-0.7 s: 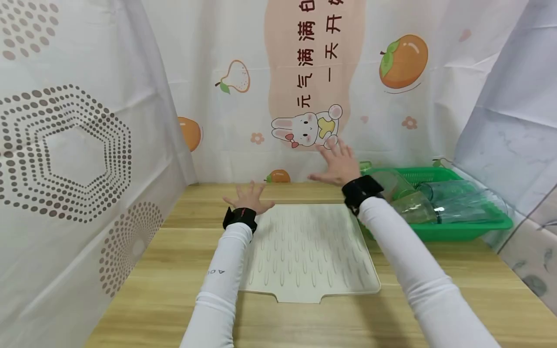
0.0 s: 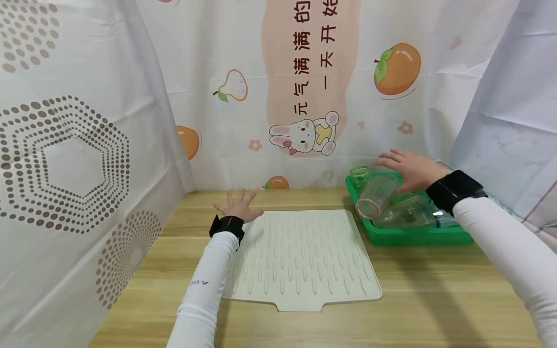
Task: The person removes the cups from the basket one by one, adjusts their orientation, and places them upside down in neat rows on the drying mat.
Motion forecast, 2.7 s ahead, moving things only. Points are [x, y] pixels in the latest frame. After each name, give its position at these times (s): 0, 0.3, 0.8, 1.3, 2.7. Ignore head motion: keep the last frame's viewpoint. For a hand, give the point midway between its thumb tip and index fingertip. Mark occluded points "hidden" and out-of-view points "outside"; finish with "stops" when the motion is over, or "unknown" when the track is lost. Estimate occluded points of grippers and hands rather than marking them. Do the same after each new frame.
pink transparent cup: [376, 196] [376, 196] [370, 202] [369, 200] [304, 170]
right hand: [391, 180] [382, 203] [369, 210] [368, 210] [307, 160]

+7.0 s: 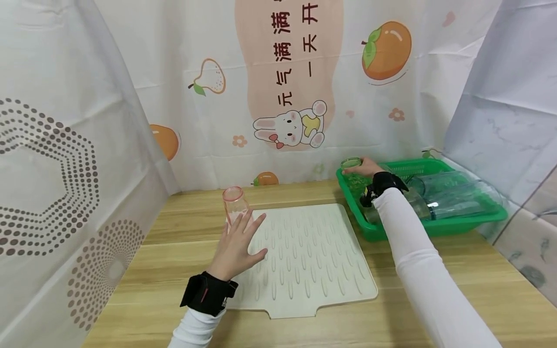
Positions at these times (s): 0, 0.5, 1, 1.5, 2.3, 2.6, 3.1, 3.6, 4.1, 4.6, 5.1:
green transparent cup: [354, 176] [354, 175] [356, 172] [357, 162] [344, 158] [331, 160] [311, 173] [290, 192] [278, 205] stops
left hand: [270, 234] [270, 235] [270, 235] [266, 235] [263, 241] [263, 244] [264, 246] [264, 247] [267, 248] stops
right hand: [359, 166] [357, 167] [361, 160] [362, 147] [347, 142] [336, 146] [313, 159] [290, 178] [278, 192] stops

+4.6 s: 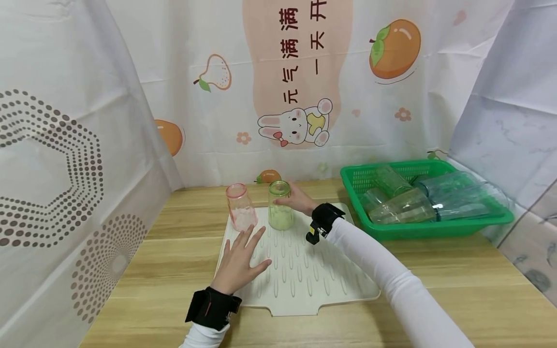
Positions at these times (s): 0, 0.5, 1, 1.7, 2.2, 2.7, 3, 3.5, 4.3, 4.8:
right hand: [280, 193] [280, 194] [280, 194] [294, 174] [329, 161] [379, 143] [402, 143] [430, 160] [436, 195] [423, 202]

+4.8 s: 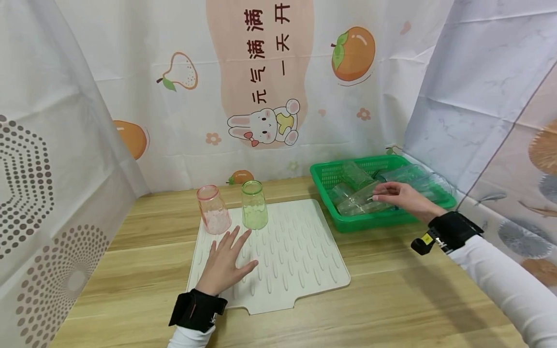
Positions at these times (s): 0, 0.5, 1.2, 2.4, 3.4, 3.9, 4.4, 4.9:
amber transparent cup: [365, 200] [364, 200] [366, 195] [326, 198] [278, 214] [271, 219] stops
left hand: [258, 248] [257, 247] [256, 247] [262, 241] [267, 224] [267, 218] [267, 217] [272, 216]
right hand: [383, 194] [379, 197] [383, 190] [345, 195] [301, 212] [297, 218] [291, 223] [294, 224]

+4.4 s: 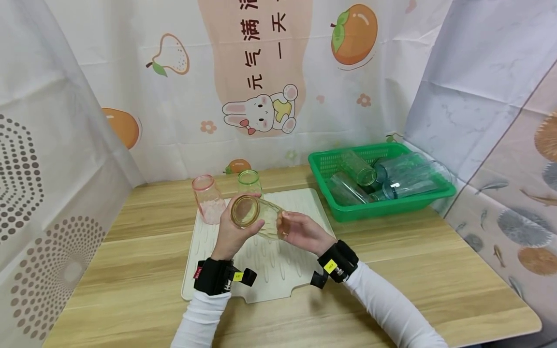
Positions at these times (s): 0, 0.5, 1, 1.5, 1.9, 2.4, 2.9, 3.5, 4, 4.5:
amber transparent cup: [260, 216] [263, 214] [261, 205] [275, 201] [286, 198] [288, 192] [294, 190] stops
left hand: [263, 209] [268, 208] [265, 195] [282, 189] [295, 182] [297, 177] [302, 175] [301, 174] [300, 166] [297, 163]
right hand: [287, 215] [291, 216] [310, 203] [326, 189] [335, 187] [341, 193] [348, 198] [350, 203] [358, 199] [391, 177]

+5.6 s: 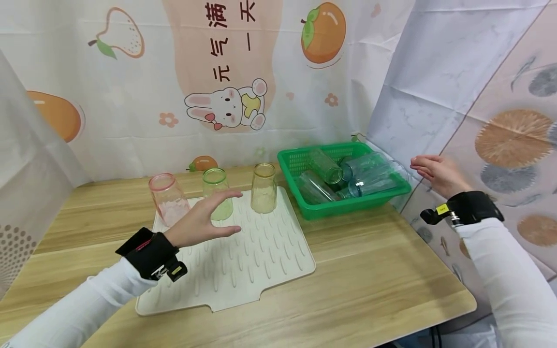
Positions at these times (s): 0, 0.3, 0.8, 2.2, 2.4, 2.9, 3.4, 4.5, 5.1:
blue-gray transparent cup: [372, 182] [372, 182] [370, 180] [354, 176] [348, 174] [324, 170] [295, 179] [251, 205] [237, 209]
left hand: [244, 212] [231, 218] [223, 221] [217, 223] [219, 224] [226, 221] [239, 210] [251, 205] [242, 206]
right hand: [420, 159] [411, 166] [401, 168] [380, 166] [375, 162] [353, 158] [321, 169] [277, 195] [265, 210]

